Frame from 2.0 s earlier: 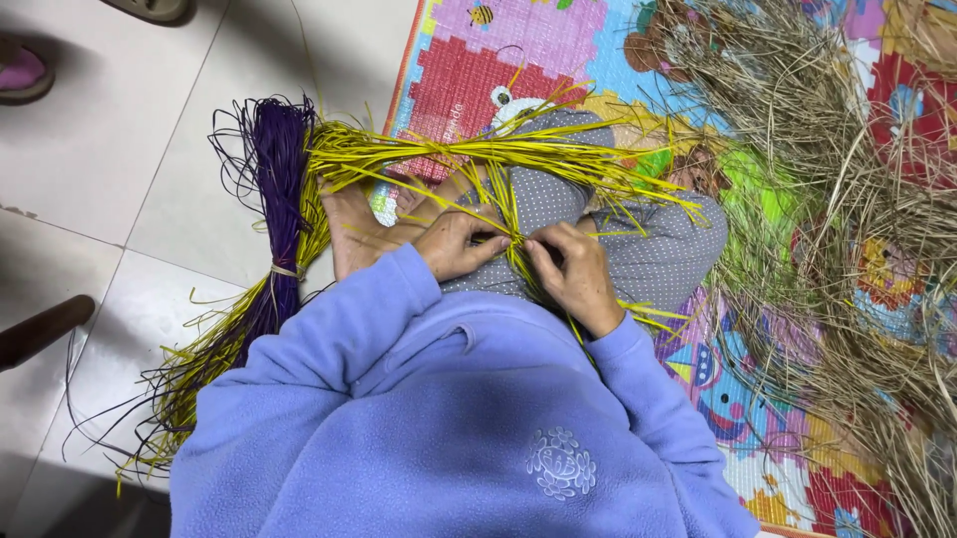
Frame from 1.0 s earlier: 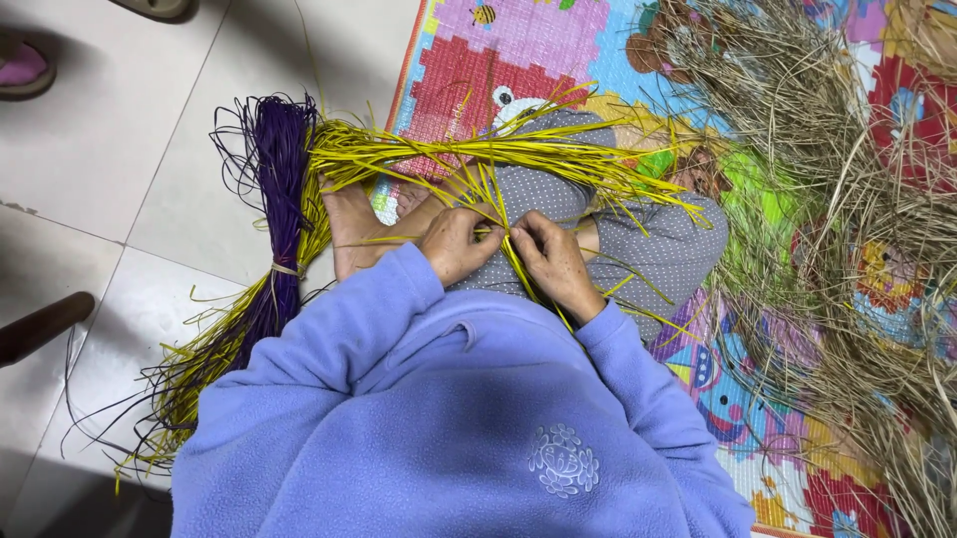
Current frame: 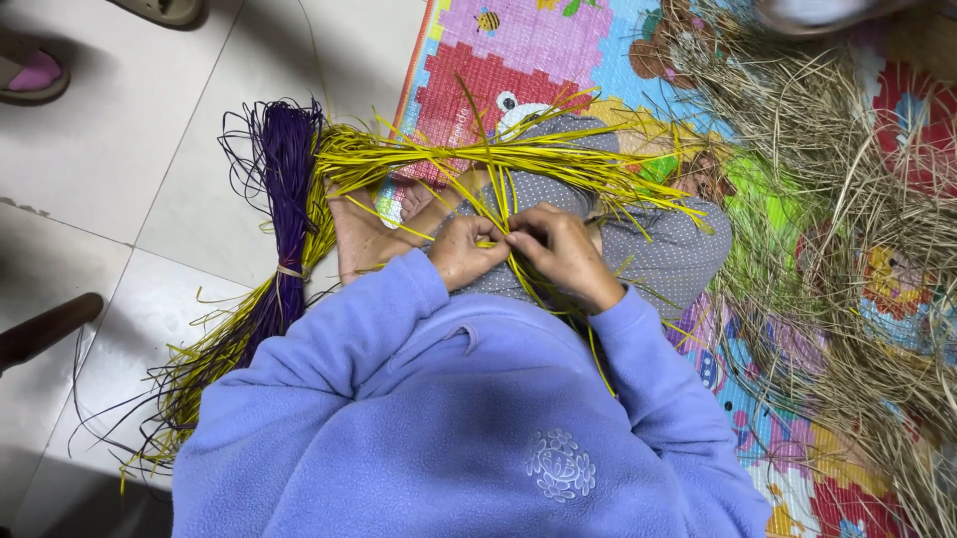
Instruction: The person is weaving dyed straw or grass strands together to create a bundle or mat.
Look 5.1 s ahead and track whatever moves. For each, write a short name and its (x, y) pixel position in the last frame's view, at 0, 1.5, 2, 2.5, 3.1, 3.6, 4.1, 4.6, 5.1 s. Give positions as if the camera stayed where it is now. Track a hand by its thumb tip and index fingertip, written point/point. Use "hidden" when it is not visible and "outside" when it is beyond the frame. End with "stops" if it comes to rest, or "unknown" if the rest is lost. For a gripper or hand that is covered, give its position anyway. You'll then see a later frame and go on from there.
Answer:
left hand: (505, 247)/(504, 246) (508, 244)/(507, 248) (505, 245)/(502, 247) (506, 249)/(504, 253) (510, 238)/(507, 240) (513, 249)/(507, 241) (507, 245)/(504, 240) (488, 235)/(491, 236) (492, 250)/(485, 251)
right hand: (516, 241)/(511, 231) (515, 271)/(512, 269) (519, 265)/(520, 264) (526, 237)/(528, 245) (517, 273)/(527, 273) (555, 239)/(553, 226) (556, 226)/(559, 220) (464, 296)/(435, 277) (436, 304)/(413, 289)

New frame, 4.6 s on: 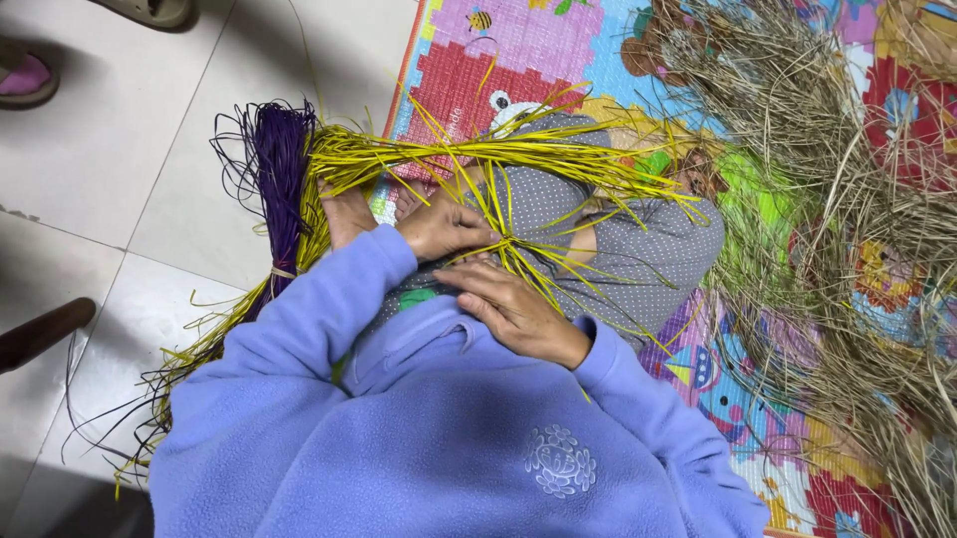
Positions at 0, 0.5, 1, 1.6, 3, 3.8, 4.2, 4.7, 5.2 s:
woven yellow straw piece: (505, 242) (500, 242) (523, 228) (523, 231) (524, 229) (524, 225) (528, 230) (527, 236) (529, 223)
left hand: (487, 234)/(489, 236) (490, 250)/(483, 251) (515, 239)/(511, 239) (513, 237)/(511, 233) (512, 238)/(515, 232) (519, 235)/(520, 232) (514, 234)/(515, 232) (522, 240)/(519, 237) (518, 233)/(518, 229)
right hand: (462, 295)/(433, 276) (434, 303)/(410, 289) (524, 236)/(532, 244) (529, 254)/(536, 259) (537, 255)/(541, 258) (536, 226)/(529, 219) (537, 243)/(543, 243) (521, 276)/(534, 275) (792, 238)/(673, 271)

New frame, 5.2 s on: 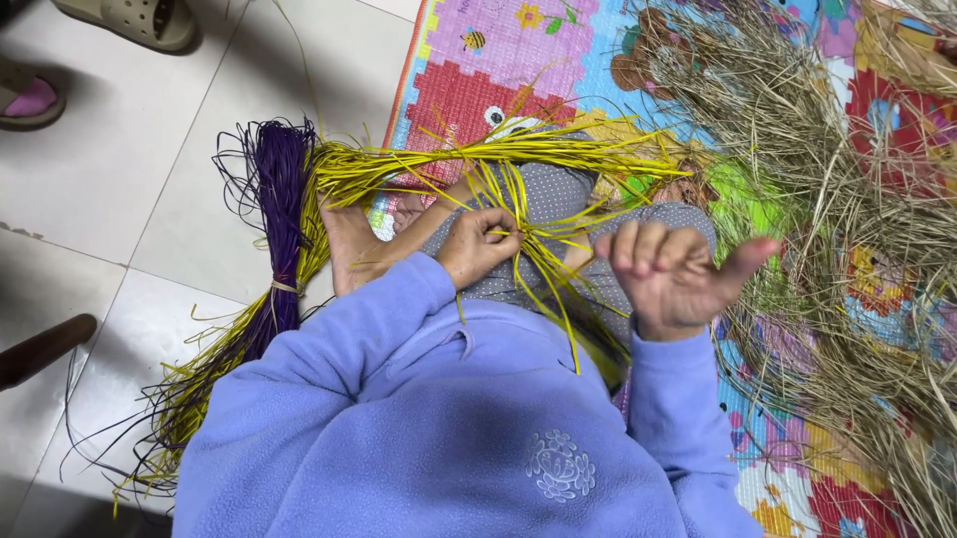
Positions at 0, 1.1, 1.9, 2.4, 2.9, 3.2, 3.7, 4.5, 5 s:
left hand: (514, 242)/(514, 238) (520, 241)/(518, 237) (515, 246)/(511, 243) (505, 223)/(519, 226) (519, 231)/(514, 232) (501, 238)/(504, 238) (507, 243)/(508, 242) stops
right hand: (776, 237)/(663, 271) (524, 227)/(531, 226) (457, 283)/(442, 275) (523, 270)/(529, 261) (523, 270)/(525, 268) (525, 266)/(529, 268) (537, 261)/(538, 245) (531, 262)/(525, 260) (507, 264)/(544, 209)

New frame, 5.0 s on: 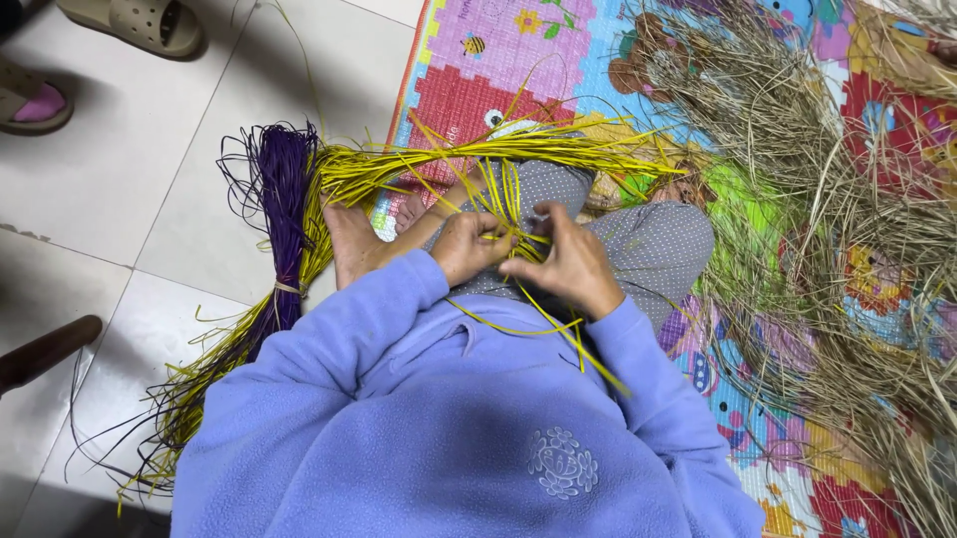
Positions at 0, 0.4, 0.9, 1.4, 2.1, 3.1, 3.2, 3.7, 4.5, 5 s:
tied bundle of yellow straw: (462, 151) (462, 151) (462, 151) (462, 151) (483, 159) (474, 178) (474, 178) (475, 180) (474, 165) (474, 165)
left hand: (510, 243)/(505, 243) (508, 230)/(510, 229) (508, 247)/(510, 244) (459, 172)/(459, 187) (507, 170)/(485, 144) (479, 185)/(487, 174) (476, 186)/(483, 174) (477, 185)/(484, 174) (480, 136)/(485, 118) (564, 261)/(562, 280)
right hand: (503, 264)/(539, 209) (574, 256)/(564, 233) (581, 322)/(603, 231) (531, 286)/(560, 222) (602, 188)/(612, 187) (674, 223)/(684, 225) (681, 224)/(690, 224) (721, 206)/(718, 209) (943, 344)/(936, 349) (544, 345)/(536, 339)

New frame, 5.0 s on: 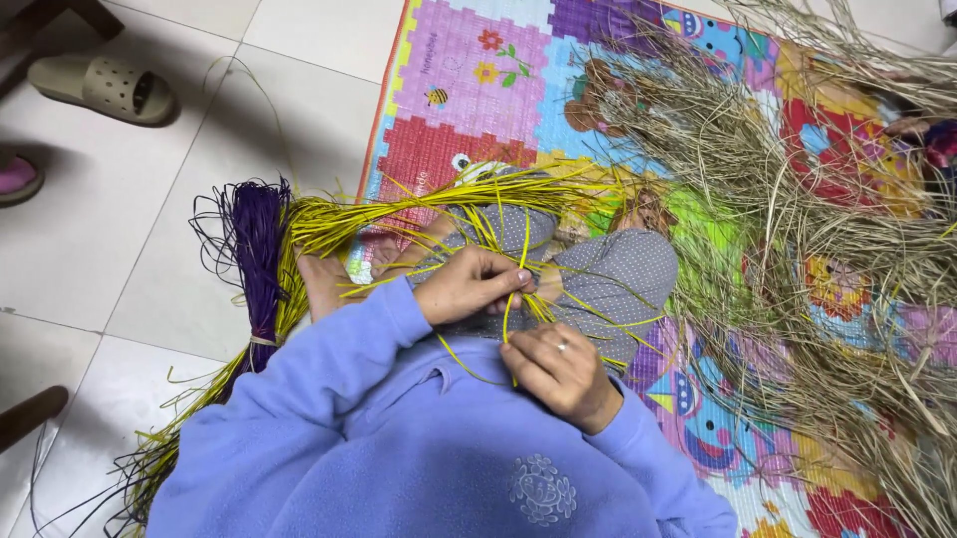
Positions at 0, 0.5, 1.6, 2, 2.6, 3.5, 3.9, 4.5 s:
single yellow straw strand: (513, 293) (553, 270) (492, 268) (502, 272) (543, 295) (555, 261) (626, 285) (461, 226)
left hand: (523, 276)/(524, 295) (522, 297)/(525, 302) (453, 229)/(473, 238) (458, 236)/(477, 240) (454, 233)/(470, 233) (457, 235)/(458, 221) (463, 266)/(475, 259) (401, 256)/(396, 258)
right hand: (505, 354)/(498, 349) (574, 264)/(558, 259) (567, 350)/(562, 358) (578, 348)/(575, 356) (651, 385)/(655, 378) (666, 295)/(669, 292) (689, 265)/(688, 260) (525, 245)/(519, 251)

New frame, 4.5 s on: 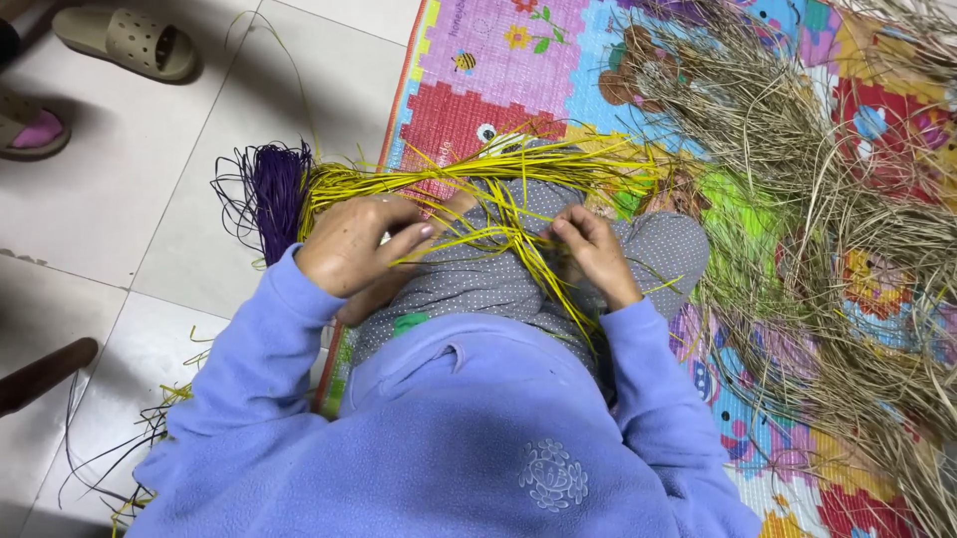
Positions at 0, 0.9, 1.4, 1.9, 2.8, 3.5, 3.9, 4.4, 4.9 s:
woven yellow straw piece: (513, 233) (495, 254) (496, 247) (494, 244) (499, 249) (496, 243) (497, 249) (503, 251) (505, 250)
left hand: (422, 232)/(417, 233) (489, 257)/(486, 254) (484, 244)/(484, 251) (482, 249)/(481, 249) (494, 255)/(489, 257) (490, 255)/(488, 256) (485, 252)/(490, 255) (493, 253)/(492, 253) (494, 254)/(494, 248)
right hand: (552, 224)/(545, 231) (491, 274)/(492, 274) (508, 251)/(507, 255) (502, 244)/(503, 247) (508, 246)/(504, 236) (505, 242)/(503, 242) (505, 274)/(506, 276) (504, 277)/(511, 269) (513, 268)/(512, 266)

